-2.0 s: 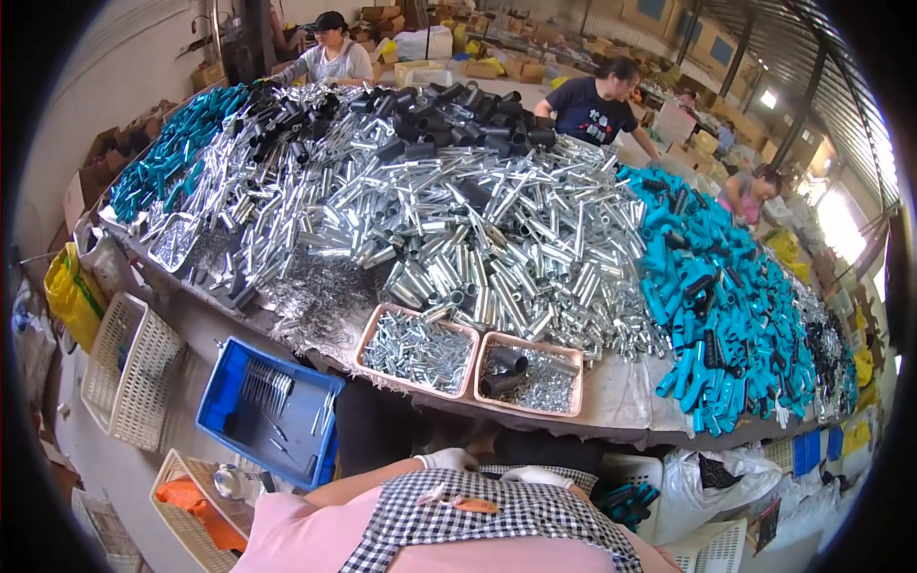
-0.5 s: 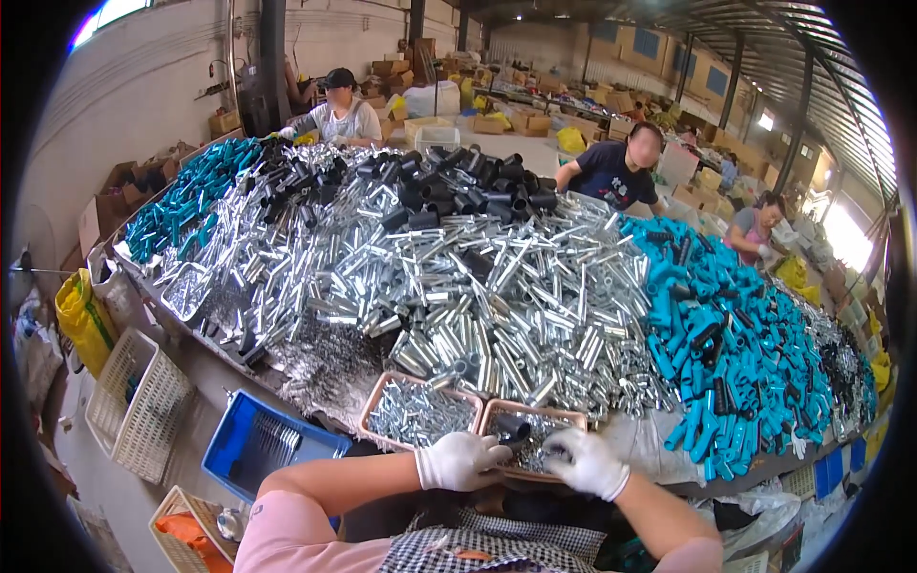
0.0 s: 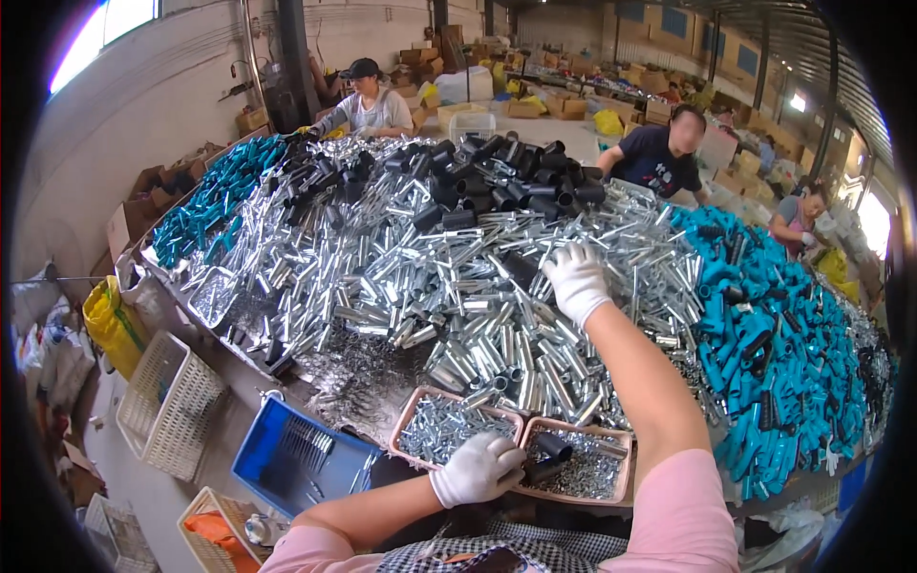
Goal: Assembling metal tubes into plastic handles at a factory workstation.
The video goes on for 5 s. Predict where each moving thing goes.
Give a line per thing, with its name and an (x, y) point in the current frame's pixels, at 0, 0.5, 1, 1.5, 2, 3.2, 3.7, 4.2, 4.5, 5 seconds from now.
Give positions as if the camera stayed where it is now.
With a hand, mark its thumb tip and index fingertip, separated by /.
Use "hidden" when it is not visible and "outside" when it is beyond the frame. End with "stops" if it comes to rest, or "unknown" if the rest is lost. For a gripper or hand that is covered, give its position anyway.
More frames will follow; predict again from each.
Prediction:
slotted silver metal tube: hidden (640, 344) (613, 497) (566, 526) (548, 525) (621, 458) (624, 445) (623, 453) (623, 430) (616, 424)
short silver metal insert: hidden hidden (505, 312) (533, 484) (536, 519) hidden hidden hidden hidden hidden
left hand: (519, 473)/(521, 457) (475, 313)/(479, 292) (499, 313)/(494, 313) (522, 490)/(536, 470) (545, 534)/(534, 504) (426, 368)/(411, 365) (456, 345)/(445, 330) (558, 462)/(560, 444) (576, 454)/(587, 443) (564, 428)/(567, 407)
right hand: (555, 276)/(547, 265) (629, 344)/(636, 328) (624, 489)/(609, 481) (565, 528)/(551, 520) (537, 539)/(547, 517) (627, 482)/(620, 459) (623, 470)/(623, 443) (616, 473)/(612, 469) (613, 434)/(607, 429) (600, 437)/(606, 422)

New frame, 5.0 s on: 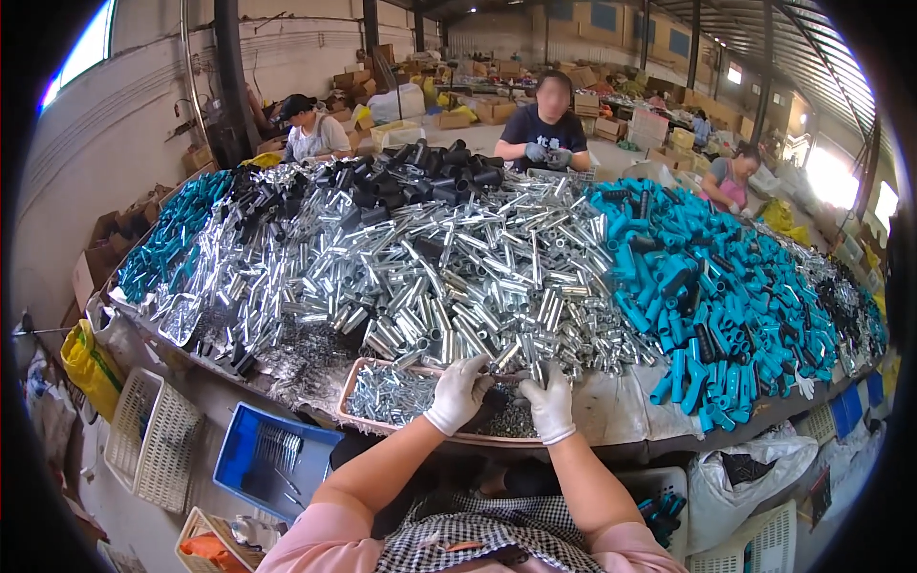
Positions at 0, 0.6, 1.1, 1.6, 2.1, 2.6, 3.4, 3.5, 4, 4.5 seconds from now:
slotted silver metal tube: (537, 368) (553, 364) (539, 362) (521, 365) (520, 381) (527, 401) (466, 507) (465, 509) (430, 485) (434, 475)
left hand: (488, 377)/(485, 357) (464, 356)/(457, 344) (465, 355)/(452, 344) (482, 397)/(488, 375) (439, 366)/(443, 362) (430, 414)/(432, 401) (455, 510)/(452, 518) (459, 517)/(454, 523) (361, 461)/(357, 449) (343, 458)/(345, 459)
right hand: (524, 381)/(529, 369) (541, 374)/(543, 364) (527, 371)/(530, 363) (514, 382)/(511, 375) (511, 397)/(514, 379) (532, 417)/(531, 396) (475, 508)/(448, 489) (473, 512)/(445, 494) (435, 500)/(432, 484) (439, 489)/(439, 473)

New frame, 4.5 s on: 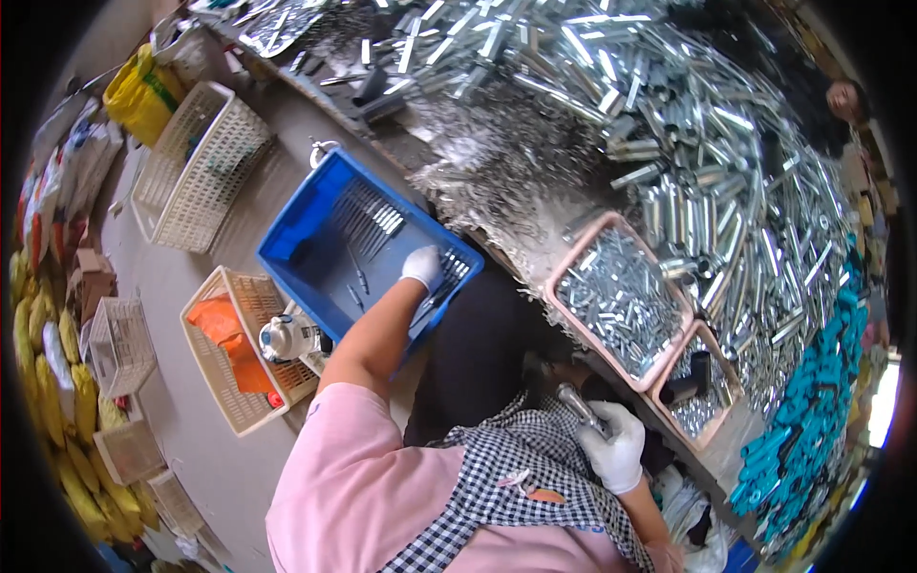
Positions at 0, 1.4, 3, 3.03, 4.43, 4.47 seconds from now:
slotted silver metal tube: (582, 410) (623, 487) (677, 488) (679, 489) (667, 486) (663, 489)
thin metal rod: (443, 261) (603, 431) hidden hidden hidden hidden
left hand: (436, 262)/(437, 262) (608, 414)/(603, 407) (717, 462)/(722, 455) (724, 460)/(731, 452) (652, 460)/(681, 437) (645, 465)/(677, 444)
right hand: (578, 430)/(588, 411) (612, 500)/(634, 486) (664, 499)/(680, 489) (666, 500)/(681, 491) (655, 496)/(672, 484) (650, 497)/(668, 485)

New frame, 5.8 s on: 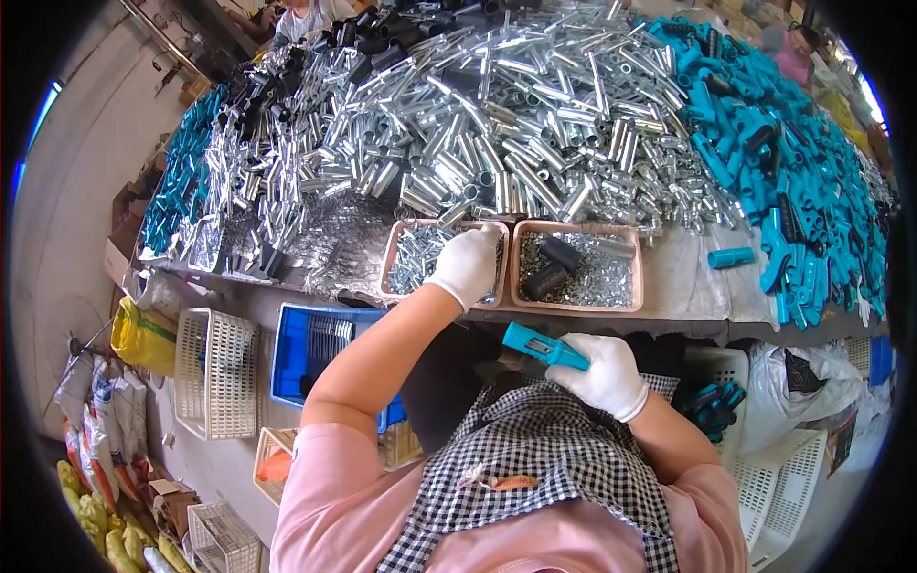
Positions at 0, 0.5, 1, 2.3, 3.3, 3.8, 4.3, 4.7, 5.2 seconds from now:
slotted silver metal tube: hidden hidden hidden hidden hidden hidden (646, 392) (624, 405) (628, 405)
teal plastic barrel housing: (545, 348) (558, 363) (563, 386) (612, 342) (601, 378) (642, 330) (626, 325) (603, 350) (589, 386)
left hand: (482, 249)/(483, 237) (526, 340)/(522, 330) (540, 397)/(530, 374) (575, 274)/(567, 270) (557, 377)/(589, 353) (591, 302)/(588, 284) (579, 270)/(578, 263) (584, 337)/(594, 329) (563, 394)/(578, 362)
right hand: (550, 376)/(562, 359) (552, 381)/(567, 366) (548, 404)/(563, 378) (626, 382)/(637, 345) (609, 406)/(602, 368) (648, 368)/(651, 319) (643, 356)/(624, 329) (621, 363)/(594, 341) (590, 414)/(585, 366)

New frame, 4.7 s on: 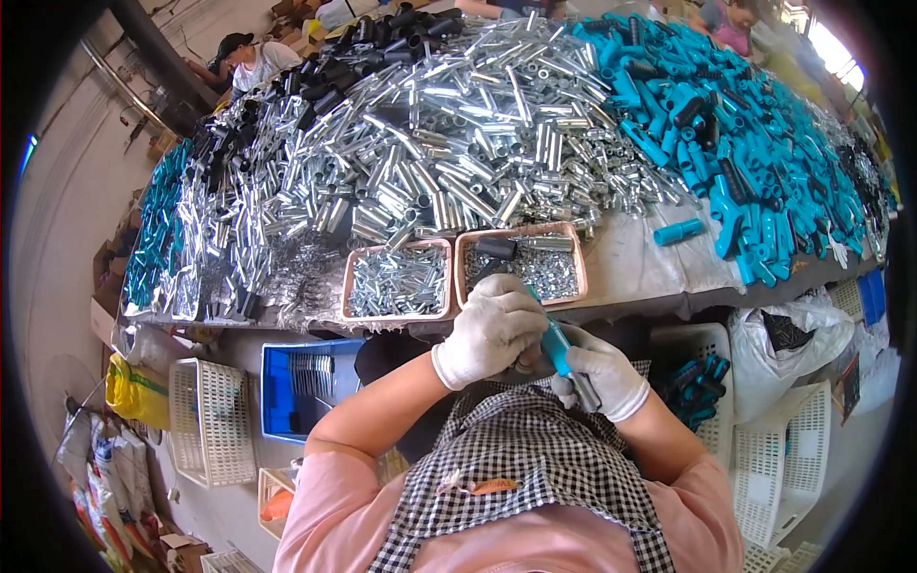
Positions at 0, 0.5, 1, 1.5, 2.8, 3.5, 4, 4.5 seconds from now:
slotted silver metal tube: (583, 390) (587, 389) (591, 388) (595, 386) (486, 404) (463, 398) hidden hidden
teal plastic barrel housing: (552, 340) (548, 378) (545, 372) (564, 325) (486, 359) (456, 336) (487, 321) (552, 342)
black plastic grip sleeve: (487, 280) (487, 280) (487, 280) (483, 266) (482, 327) (452, 318) (485, 321) (553, 342)
left hand: (530, 330)/(537, 321) (523, 388)/(533, 356) (530, 387)/(525, 366) (476, 283)/(465, 258) (483, 328)/(502, 337) (478, 335)/(479, 334) (504, 345)/(494, 330) (554, 377)/(542, 348)
right hand: (569, 349)/(544, 333) (552, 403)/(541, 360) (555, 398)/(543, 343) (593, 345)/(557, 338) (501, 196)/(509, 200) (499, 199)/(505, 200) (541, 181)/(538, 180) (576, 353)/(564, 301)

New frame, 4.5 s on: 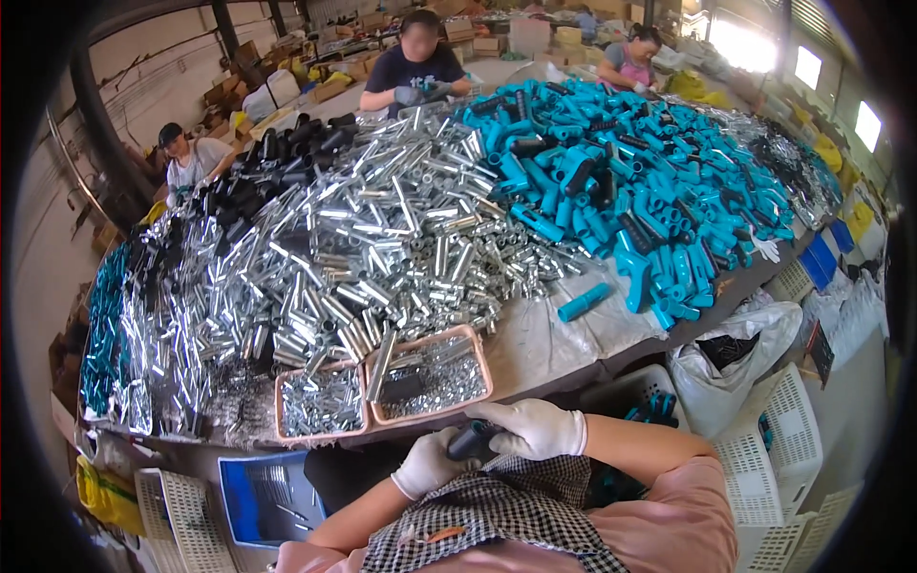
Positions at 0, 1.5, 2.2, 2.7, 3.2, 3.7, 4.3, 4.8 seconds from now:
slotted silver metal tube: hidden hidden hidden hidden (367, 517) (322, 465) hidden hidden
teal plastic barrel housing: (470, 440) (420, 474) (414, 472) (408, 472) (415, 501) (397, 459) (404, 477) (368, 468)
black plastic grip sleeve: (470, 440) (421, 476) (415, 474) (408, 474) (412, 504) (397, 461) (403, 479) (366, 470)
teal pistol-grip handle: hidden (472, 454) (461, 465) (450, 470) (448, 476) (452, 462) (415, 487) (390, 457)
left hand: (481, 468)/(466, 443) (419, 489)/(401, 473) (410, 483)/(401, 468) (404, 486)/(397, 471) (411, 533)/(406, 523) (379, 466)/(374, 456) (402, 491)/(397, 478) (395, 485)/(387, 472)
right hand: (492, 448)/(469, 405) (479, 479)/(455, 453) (450, 476)/(432, 462) (453, 486)/(417, 463) (453, 498)/(422, 501) (430, 458)/(415, 455) (442, 483)/(403, 460) (441, 481)/(403, 462)

